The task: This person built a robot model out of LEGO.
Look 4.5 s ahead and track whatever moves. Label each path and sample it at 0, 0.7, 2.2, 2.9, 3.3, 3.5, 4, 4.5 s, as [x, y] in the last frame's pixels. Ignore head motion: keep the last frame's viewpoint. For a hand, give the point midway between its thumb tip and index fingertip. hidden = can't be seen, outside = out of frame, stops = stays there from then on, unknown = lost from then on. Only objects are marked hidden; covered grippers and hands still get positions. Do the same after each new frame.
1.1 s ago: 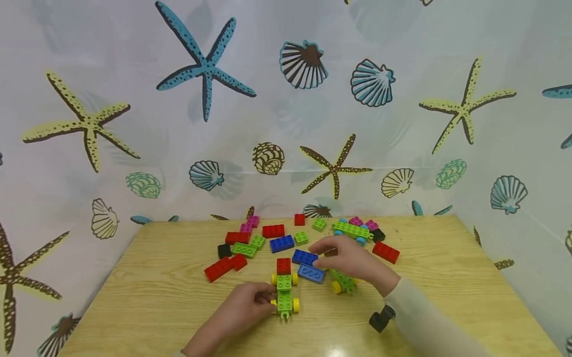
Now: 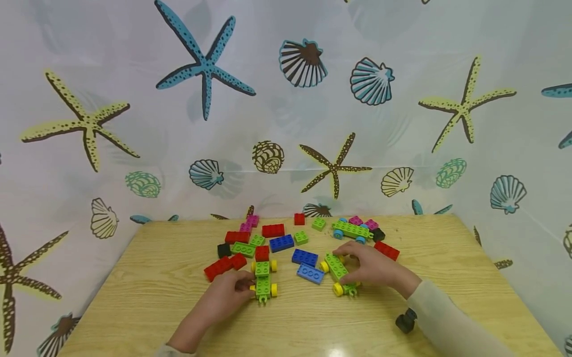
green LEGO chassis with yellow wheels: [340, 273] [339, 290] [319, 295] stops
light blue LEGO brick: [310, 274] [307, 276] [296, 275] stops
left hand: [246, 276] [290, 292] [297, 296] stops
right hand: [315, 257] [312, 274] [309, 291] [310, 284] [337, 236] [345, 223] stops

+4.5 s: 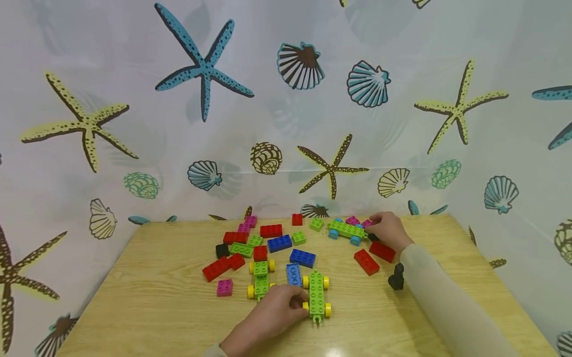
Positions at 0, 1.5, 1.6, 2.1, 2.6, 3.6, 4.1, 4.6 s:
pink square LEGO brick: [367, 224] [366, 220] [360, 222] [336, 245] [320, 272] [316, 281] stops
right hand: [344, 220] [340, 217] [337, 218] [316, 239] [301, 263] [297, 272] stops

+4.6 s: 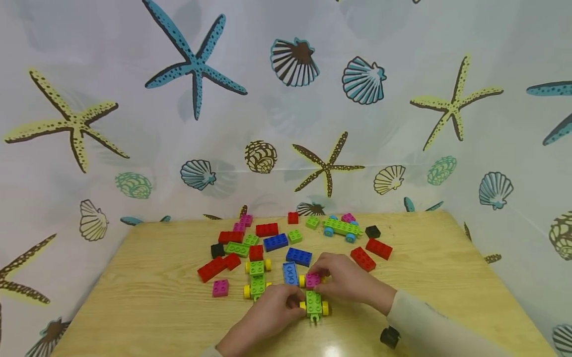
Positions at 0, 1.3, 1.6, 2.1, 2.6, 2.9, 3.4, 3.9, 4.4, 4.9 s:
right hand: [294, 273] [292, 270] [291, 270] [267, 233] [237, 227] [227, 234] [226, 240] [227, 241] [227, 242] [224, 244]

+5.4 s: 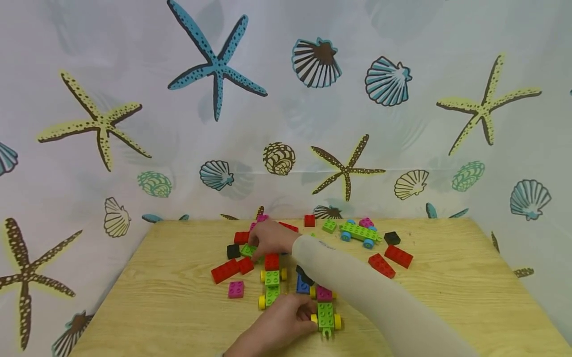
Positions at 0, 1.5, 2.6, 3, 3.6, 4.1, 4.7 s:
long lime green LEGO brick: [249, 251] [282, 243] [324, 278] [322, 278] [322, 275] [324, 281] [326, 287]
left hand: [301, 308] [302, 306] [304, 299] [307, 277] [303, 265] [302, 267] [305, 274]
right hand: [239, 246] [274, 239] [309, 267] [308, 266] [309, 255] [312, 261] [312, 268]

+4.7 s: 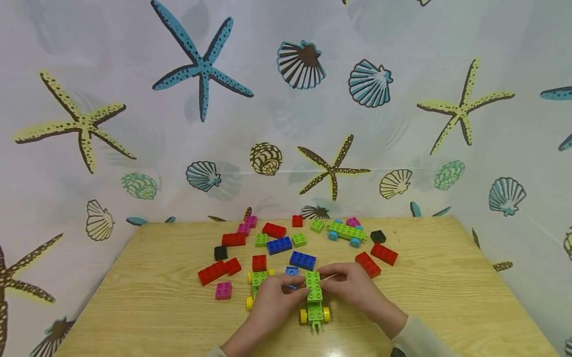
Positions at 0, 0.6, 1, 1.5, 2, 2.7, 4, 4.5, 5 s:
left hand: [293, 273] [292, 270] [292, 271] [289, 297] [291, 302] stops

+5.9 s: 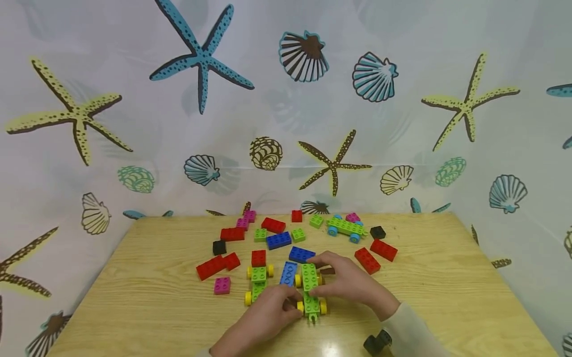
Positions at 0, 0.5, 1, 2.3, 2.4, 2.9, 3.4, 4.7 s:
right hand: [290, 266] [292, 267] [292, 267] [294, 215] [289, 212] [283, 206] [281, 212] [290, 214]

